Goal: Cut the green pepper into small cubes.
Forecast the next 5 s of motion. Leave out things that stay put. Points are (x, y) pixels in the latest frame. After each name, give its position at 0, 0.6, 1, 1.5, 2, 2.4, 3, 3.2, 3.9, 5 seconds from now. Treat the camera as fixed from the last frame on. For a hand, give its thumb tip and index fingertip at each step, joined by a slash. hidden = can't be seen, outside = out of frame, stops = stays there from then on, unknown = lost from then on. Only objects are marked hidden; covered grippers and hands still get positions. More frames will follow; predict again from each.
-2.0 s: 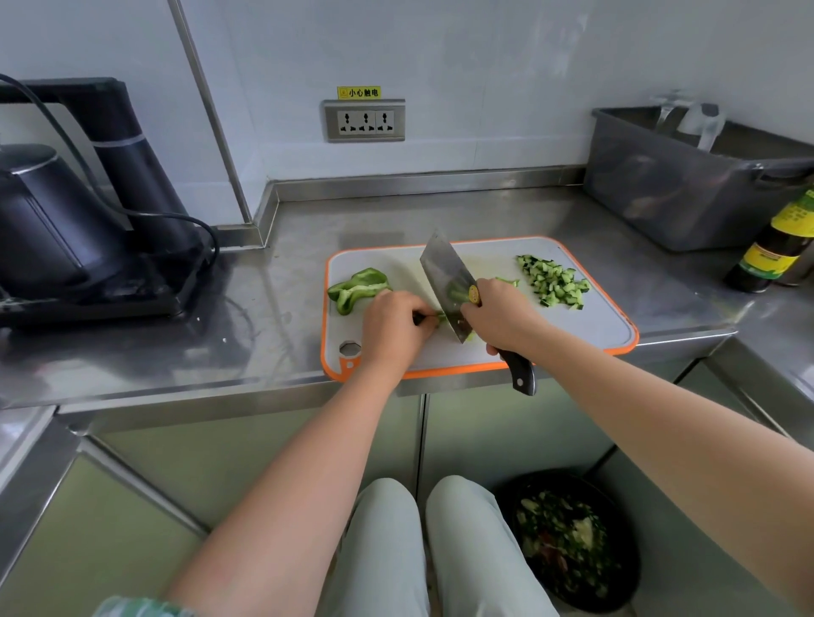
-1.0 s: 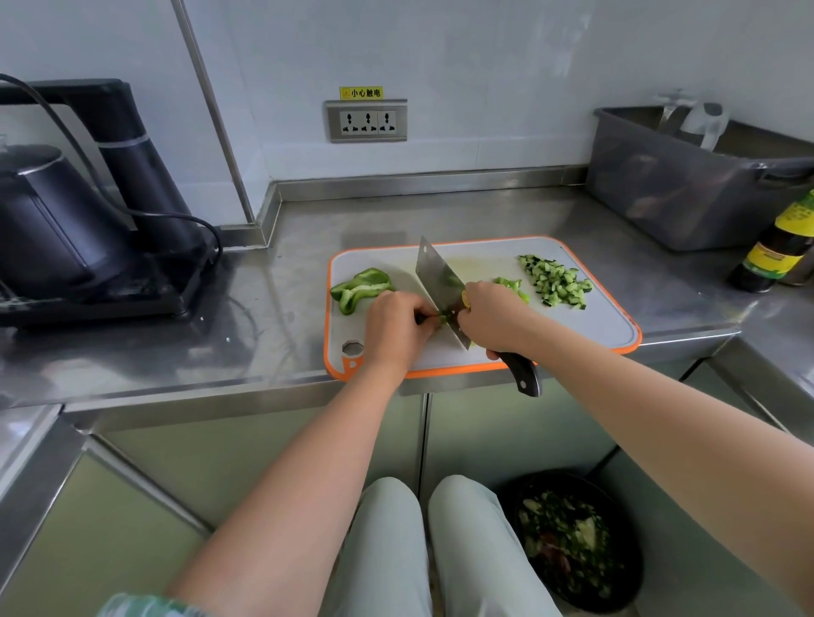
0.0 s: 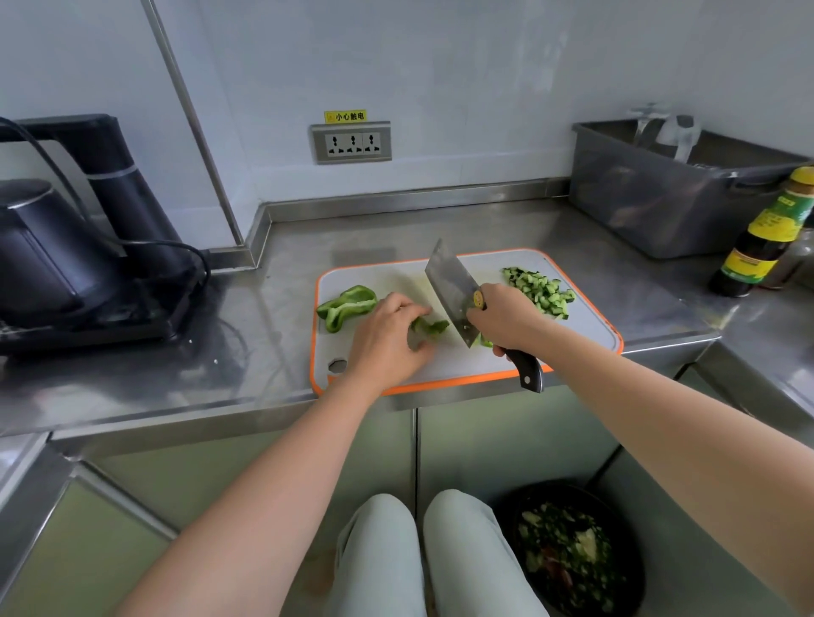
left hand: (423, 341)/(426, 308) (422, 326)/(418, 325) (422, 340)/(419, 319) (432, 332)/(442, 315) (432, 333)/(440, 326) (431, 330)/(437, 331) (428, 329)/(432, 325) (453, 325)/(435, 324) (435, 320)/(437, 320) (435, 322)/(439, 319)

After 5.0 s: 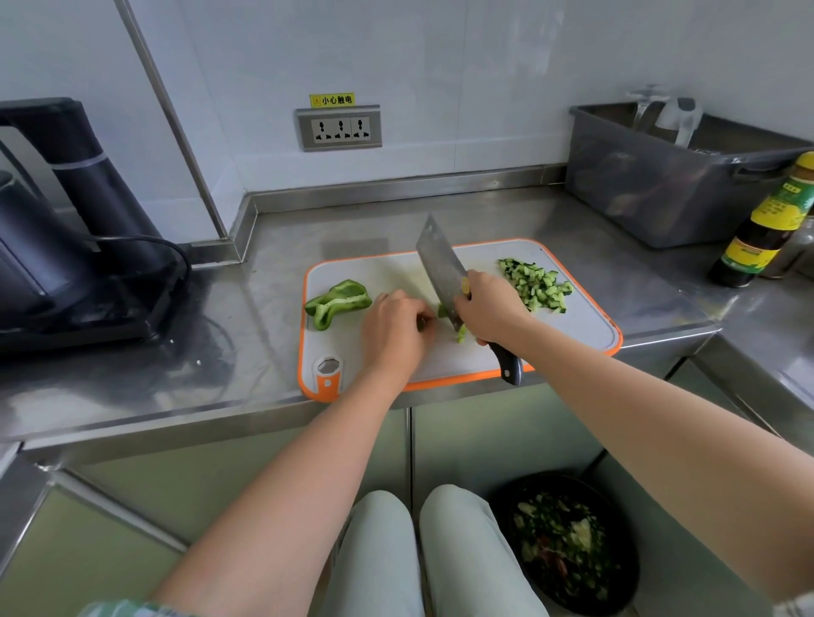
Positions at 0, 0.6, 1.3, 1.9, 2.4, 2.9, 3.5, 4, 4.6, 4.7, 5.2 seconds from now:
cleaver with black handle: (457, 290) (467, 298) (463, 294) (479, 303) (455, 304) (443, 302) (440, 308) (452, 306) (443, 317) (442, 316) (459, 302)
small bunch of green pepper strips: (427, 319) (413, 328) (431, 323) (405, 328) stops
left hand: (428, 318)/(433, 315) (421, 328)/(421, 312) (432, 327)/(439, 317) (405, 332)/(404, 321) (419, 327)/(416, 323) (419, 326)/(419, 321) (413, 331)/(414, 322) (434, 324)/(416, 321) (421, 326)/(415, 323) (419, 328)/(414, 323) (417, 325)/(418, 317)
right hand: (467, 294)/(470, 300) (480, 299)/(483, 304) (476, 300)/(476, 303) (492, 310)/(490, 308) (470, 307)/(475, 310) (460, 302)/(462, 307) (455, 310)/(460, 314) (465, 308)/(466, 310) (461, 320)/(463, 324) (459, 320)/(461, 323) (472, 305)/(480, 310)

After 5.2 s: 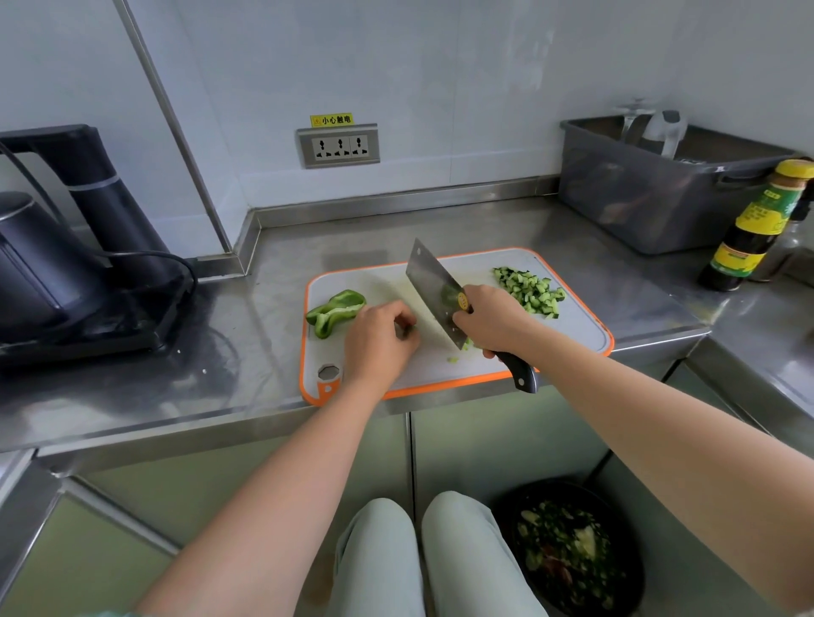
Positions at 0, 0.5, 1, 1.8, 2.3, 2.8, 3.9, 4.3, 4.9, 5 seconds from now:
cleaver with black handle: (453, 308) (442, 321) (434, 313) (430, 316) (434, 308) (431, 316) (426, 308) (425, 304) (424, 314) (421, 314)
left hand: (414, 331)/(414, 324) (407, 331)/(409, 330) (403, 330)/(404, 339) (397, 336)/(408, 332) (403, 331)/(409, 329) (402, 319)/(396, 322) (406, 321)/(404, 317) (406, 325)/(397, 323) (395, 328)/(389, 327) (394, 325)/(382, 333)
right hand: (465, 311)/(473, 315) (457, 323)/(458, 326) (452, 317)/(450, 318) (447, 320)/(447, 324) (448, 313)/(448, 315) (443, 319)/(444, 324) (441, 313)/(440, 319) (438, 307)/(437, 308) (439, 316)/(436, 319) (436, 318)/(432, 320)

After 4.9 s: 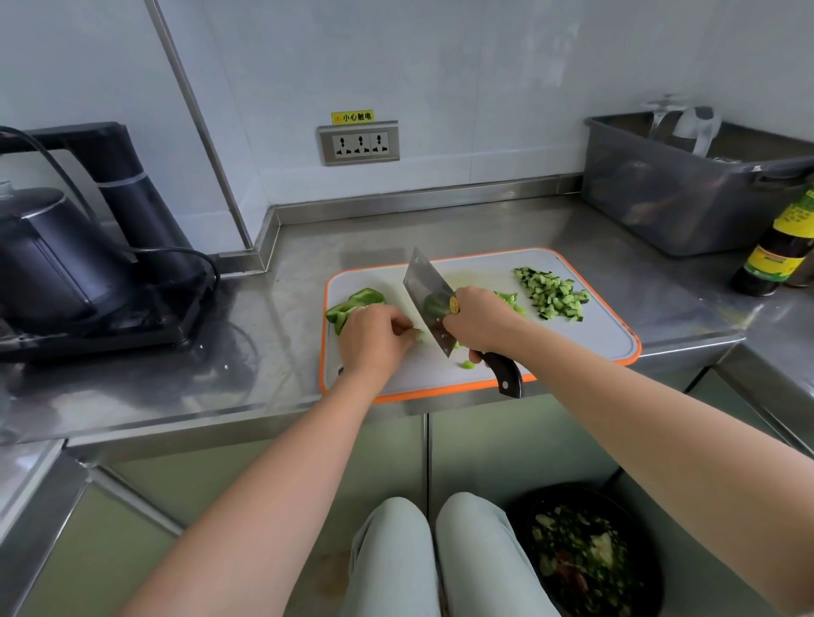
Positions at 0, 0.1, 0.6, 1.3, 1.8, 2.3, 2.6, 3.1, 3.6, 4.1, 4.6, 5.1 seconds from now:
cleaver with black handle: (446, 314) (443, 315) (430, 322) (455, 313) (477, 314) (479, 324) (504, 317) (469, 336) (492, 319) (432, 294) (444, 308) (447, 312)
small bunch of green pepper strips: (416, 333) (416, 334) (412, 336) (439, 332) hidden hidden hidden hidden hidden hidden hidden hidden
pile of diced green pepper: (507, 304) (507, 304) (507, 304) (507, 304) (507, 304) (507, 304) (520, 326) (503, 308) (511, 322) (505, 303) stops
left hand: (415, 328)/(409, 327) (415, 324)/(402, 333) (403, 330)/(403, 340) (401, 312)/(409, 304) (401, 335)/(406, 339) (406, 331)/(413, 338) (418, 327)/(422, 335) (414, 334)/(415, 346) (413, 335)/(409, 351) (440, 293)/(444, 296) (430, 291)/(442, 289) (431, 292)/(447, 294)
right hand: (462, 317)/(458, 320) (458, 319)/(455, 321) (450, 327)/(445, 333) (467, 321)/(464, 326) (487, 324)/(489, 328) (494, 334)/(509, 339) (509, 328)/(522, 332) (482, 345)/(491, 349) (503, 329)/(509, 330) (457, 333)/(447, 310) (474, 289)/(462, 281) (473, 290)/(458, 281)

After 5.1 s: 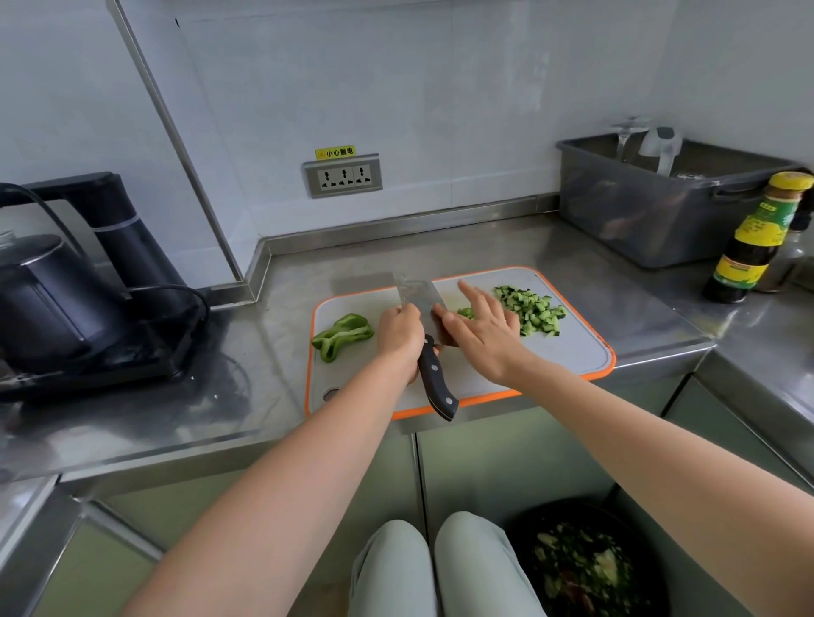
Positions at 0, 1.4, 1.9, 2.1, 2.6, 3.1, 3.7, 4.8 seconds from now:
cleaver with black handle: (426, 333) (400, 321) (418, 330) (416, 330) (418, 326) (428, 334) (430, 340) (418, 349)
large sliced green pepper section: (341, 335) (341, 335) (351, 332) (380, 345) (395, 350) (395, 353) (395, 354) (393, 347)
left hand: (411, 315)/(425, 316) (385, 297)/(399, 315) (345, 332)/(337, 347) (374, 334)/(357, 351) (395, 349)/(377, 332) (406, 361)/(387, 350) (408, 361)/(390, 351) (407, 358)/(394, 354)
right hand: (449, 310)/(437, 303) (390, 340)/(396, 329) (421, 334)/(426, 339) (426, 336)/(428, 342) (430, 338)/(432, 338) (444, 332)/(422, 294) (450, 335)/(410, 301) (428, 349)/(397, 301)

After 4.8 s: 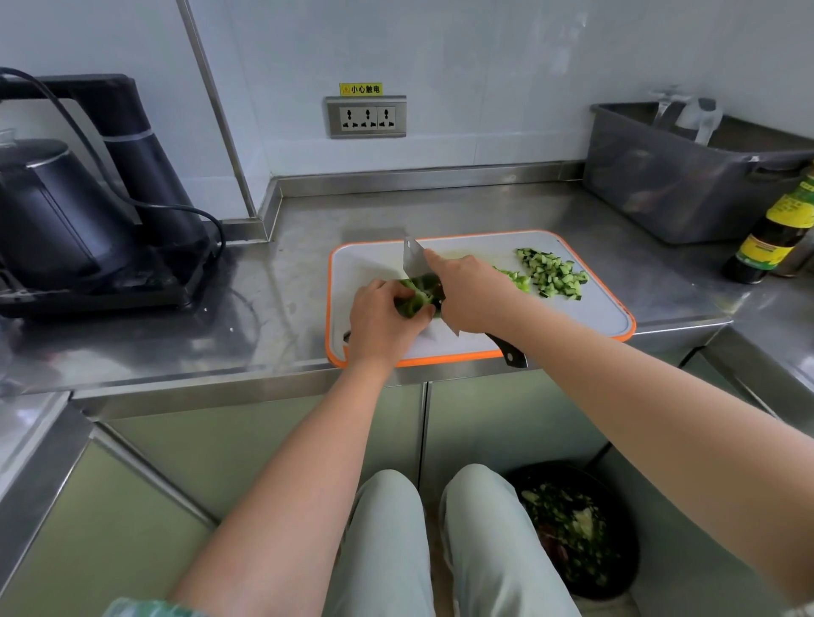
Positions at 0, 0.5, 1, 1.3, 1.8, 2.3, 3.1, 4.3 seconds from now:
cleaver with black handle: (445, 298) (438, 303) (446, 285) (460, 275) (455, 292) (447, 298) (433, 291) (452, 286)
right hand: (457, 297)/(427, 247) (447, 306)/(424, 246) (461, 293)/(447, 235) (475, 274)/(455, 219) (471, 294)/(443, 237) (448, 301)/(437, 242) (441, 298)/(426, 237) (466, 287)/(444, 232)

